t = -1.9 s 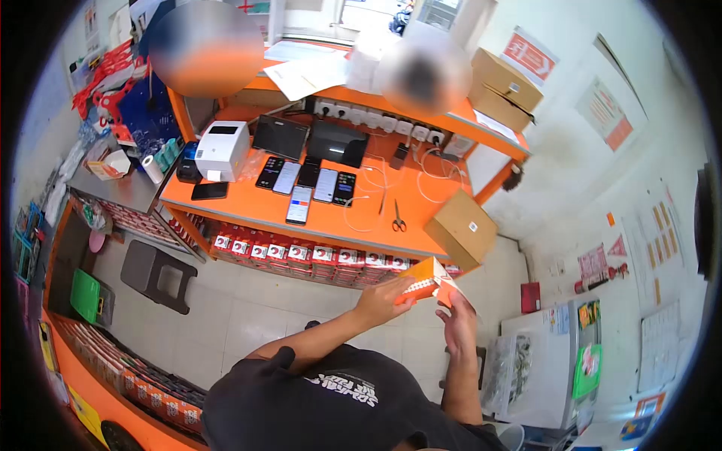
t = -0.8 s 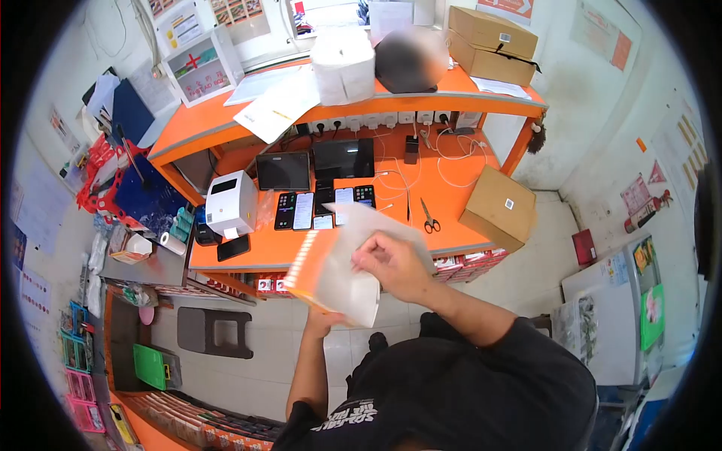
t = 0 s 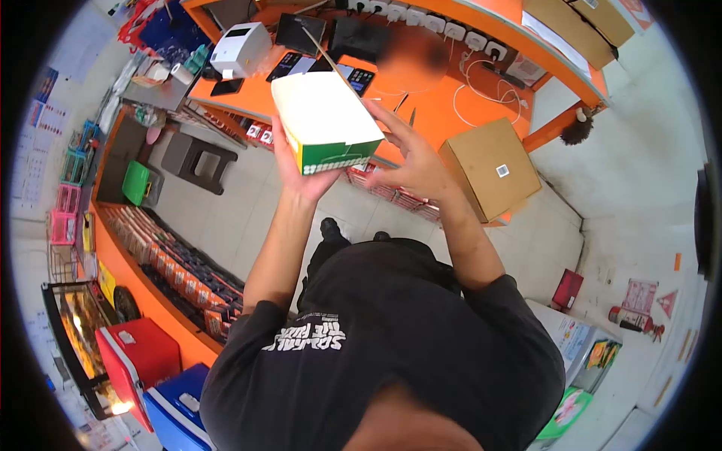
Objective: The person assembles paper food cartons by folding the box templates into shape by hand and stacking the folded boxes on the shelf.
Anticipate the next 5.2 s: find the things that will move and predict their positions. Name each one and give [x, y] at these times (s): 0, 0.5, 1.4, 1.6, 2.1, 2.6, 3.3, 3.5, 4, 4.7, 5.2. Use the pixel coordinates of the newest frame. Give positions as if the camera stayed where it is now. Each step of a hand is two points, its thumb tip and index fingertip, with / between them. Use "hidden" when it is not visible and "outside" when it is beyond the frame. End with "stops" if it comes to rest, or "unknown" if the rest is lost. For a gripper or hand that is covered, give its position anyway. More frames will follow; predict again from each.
yellow, white and green paper food carton: [325, 122] [345, 115] [275, 152] [255, 170] [175, 196] [159, 215] [137, 190] [134, 189] [126, 200] [132, 241] [142, 250]
left hand: [274, 116]/[322, 94] [291, 122]/[340, 99] [244, 157]/[276, 140] [235, 176]/[257, 168] [165, 207]/[182, 195] [137, 208]/[144, 196] [119, 177]/[126, 175] [116, 176]/[123, 177] [111, 204]/[117, 201] [130, 233]/[136, 235] [134, 236]/[139, 237]
right hand: [366, 181]/[365, 108] [374, 145]/[394, 97] [301, 154]/[296, 120] [254, 157]/[255, 125] [161, 192]/[152, 157] [136, 191]/[150, 198] [126, 175]/[133, 182] [123, 173]/[130, 180] [116, 185]/[122, 190] [125, 216]/[131, 218] [155, 156]/[158, 157]

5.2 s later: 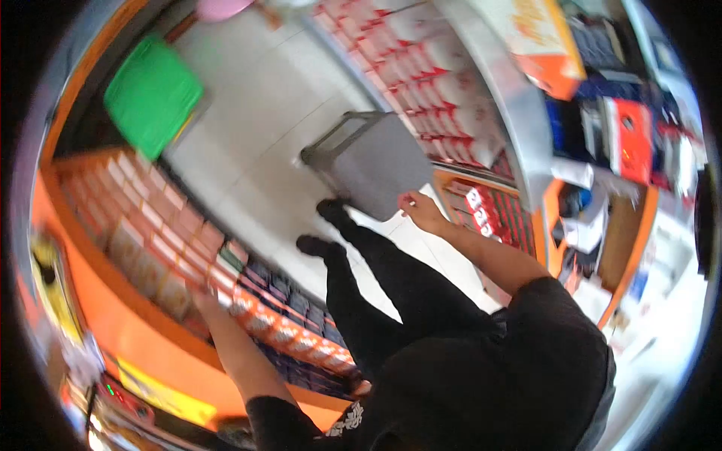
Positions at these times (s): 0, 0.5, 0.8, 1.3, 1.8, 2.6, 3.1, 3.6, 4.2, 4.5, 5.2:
yellow, white and green paper food carton: hidden [555, 32] [592, 30] hidden [444, 444] outside outside [488, 443] [490, 446] outside outside
left hand: [190, 280]/[195, 274] [283, 277]/[280, 270] [308, 269]/[299, 262] unknown
right hand: [402, 201]/[400, 199] [578, 77]/[590, 71] [610, 56]/[604, 52] [660, 336]/[675, 337] [572, 336]/[490, 325] outside outside outside outside outside outside

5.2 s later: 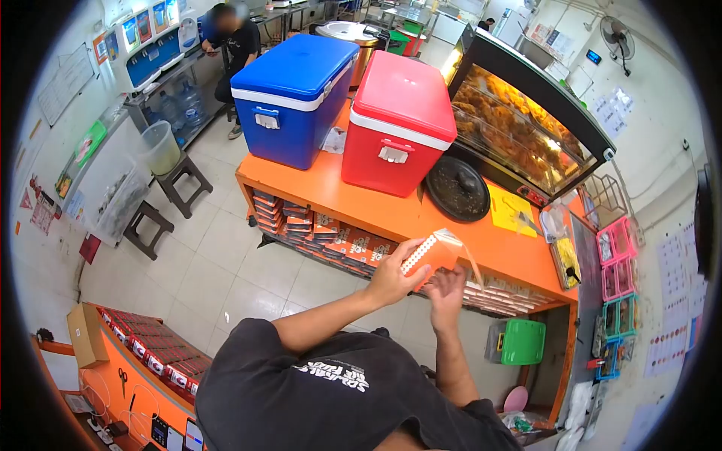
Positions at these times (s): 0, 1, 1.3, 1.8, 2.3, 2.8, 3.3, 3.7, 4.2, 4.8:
yellow, white and green paper food carton: [434, 257] [430, 262] [447, 264] [422, 237] [436, 263] [432, 262] [437, 263] [431, 258] [467, 258] [528, 288]
left hand: [428, 270]/[422, 240] [412, 268]/[409, 237] [429, 281]/[428, 234] [377, 227]/[407, 222] [401, 234]/[437, 238] [399, 235]/[434, 239] [402, 238]/[436, 240] [403, 231]/[433, 233] [442, 234]/[465, 238] [507, 291]/[499, 285]
right hand: [435, 276]/[442, 263] [442, 262]/[443, 264] [448, 263]/[447, 267] [491, 283]/[497, 265] [434, 309]/[464, 274] [439, 295]/[464, 265] [449, 286]/[474, 257] [441, 290]/[455, 263] [461, 305]/[476, 283] [522, 301]/[538, 274]

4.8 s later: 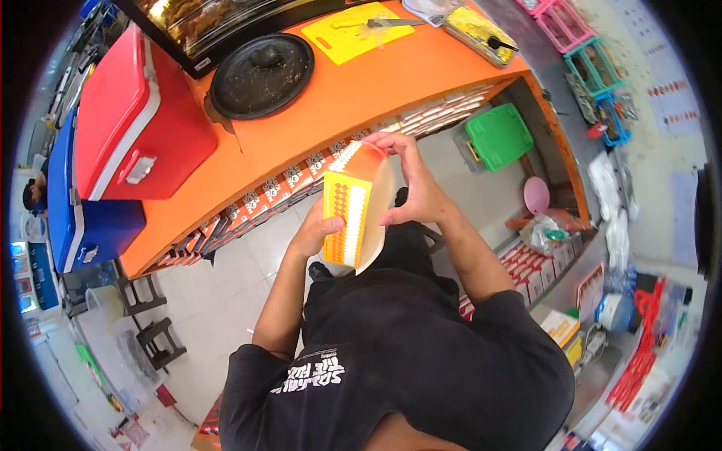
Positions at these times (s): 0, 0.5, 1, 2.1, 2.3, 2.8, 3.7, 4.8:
yellow, white and green paper food carton: [357, 209] [418, 144] [420, 183] [387, 119] [382, 116] [391, 115] stops
yellow, white and green paper food carton: hidden hidden hidden hidden hidden hidden [569, 325] [595, 350]
left hand: [340, 218]/[349, 184] [414, 142]/[394, 126] [424, 171]/[409, 160] [389, 126]/[383, 130] [382, 118]/[380, 125] [414, 121]/[409, 124] [485, 165]/[484, 164] [502, 209]/[502, 204]
right hand: [377, 219]/[380, 142] [417, 137]/[409, 122] [420, 158]/[410, 154] [455, 153]/[447, 154] [498, 179]/[492, 177] [536, 240]/[533, 238] [580, 332]/[573, 341] [607, 366]/[604, 370]

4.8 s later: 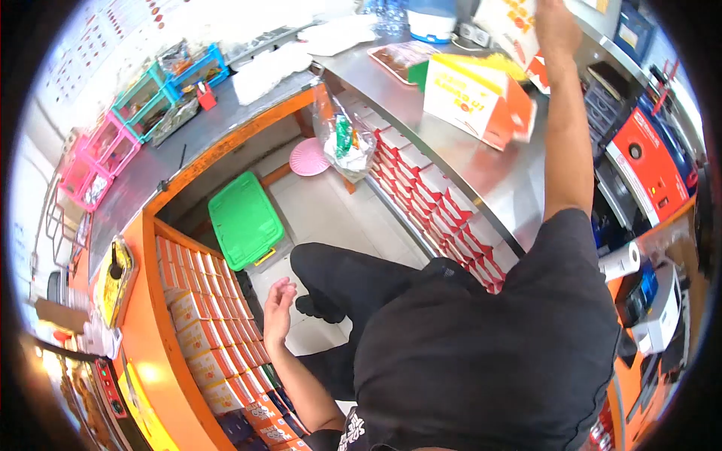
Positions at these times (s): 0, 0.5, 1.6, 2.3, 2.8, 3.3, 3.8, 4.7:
yellow, white and green paper food carton: [513, 28] [215, 347] [275, 355] [286, 329] [293, 334] [235, 332] [232, 339] [234, 350]
left hand: [288, 288]/[286, 279] [232, 355]/[181, 347] [284, 382]/[277, 360] [270, 327]/[281, 333] [274, 325]/[278, 329] [248, 341]/[235, 348] [256, 354]/[235, 358] [271, 359]/[237, 356]
right hand: outside/[542, 2] [204, 312]/[201, 309] [252, 345]/[254, 327] [257, 309]/[260, 306] [271, 317]/[271, 314] [254, 339]/[250, 334] [228, 322]/[236, 323] [224, 334]/[229, 329]

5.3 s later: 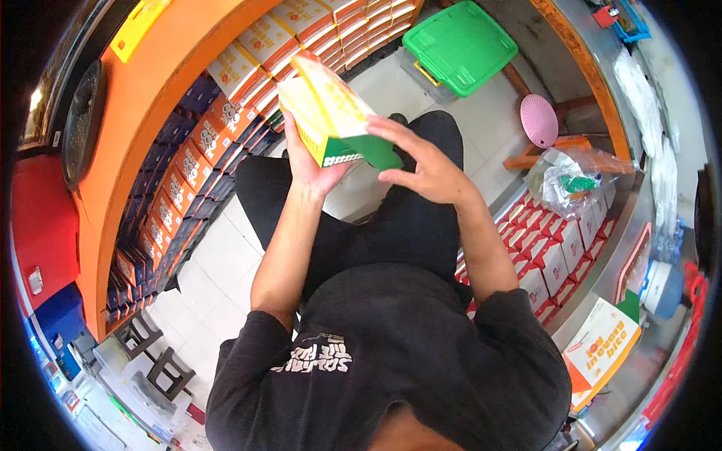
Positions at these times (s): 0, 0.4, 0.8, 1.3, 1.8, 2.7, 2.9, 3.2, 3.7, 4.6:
yellow, white and green paper food carton: [331, 115] [320, 117] [328, 105] [308, 115] [336, 153] [360, 173] [358, 179] [359, 188] [360, 204] [370, 84]
left hand: [282, 112]/[336, 93] [270, 111]/[324, 85] [274, 110]/[328, 83] [261, 112]/[313, 85] [315, 156]/[335, 149] [325, 146]/[328, 109] [330, 151]/[331, 111] [364, 167]/[347, 119] [376, 179]/[355, 142] [323, 98]/[317, 89]
right hand: [382, 181]/[368, 130] [390, 178]/[372, 119] [362, 136]/[384, 88] [351, 146]/[346, 112] [359, 156]/[372, 73] [391, 176]/[387, 115] [377, 183]/[376, 121] [372, 150]/[364, 124] [370, 151]/[364, 139] [420, 73]/[407, 72]

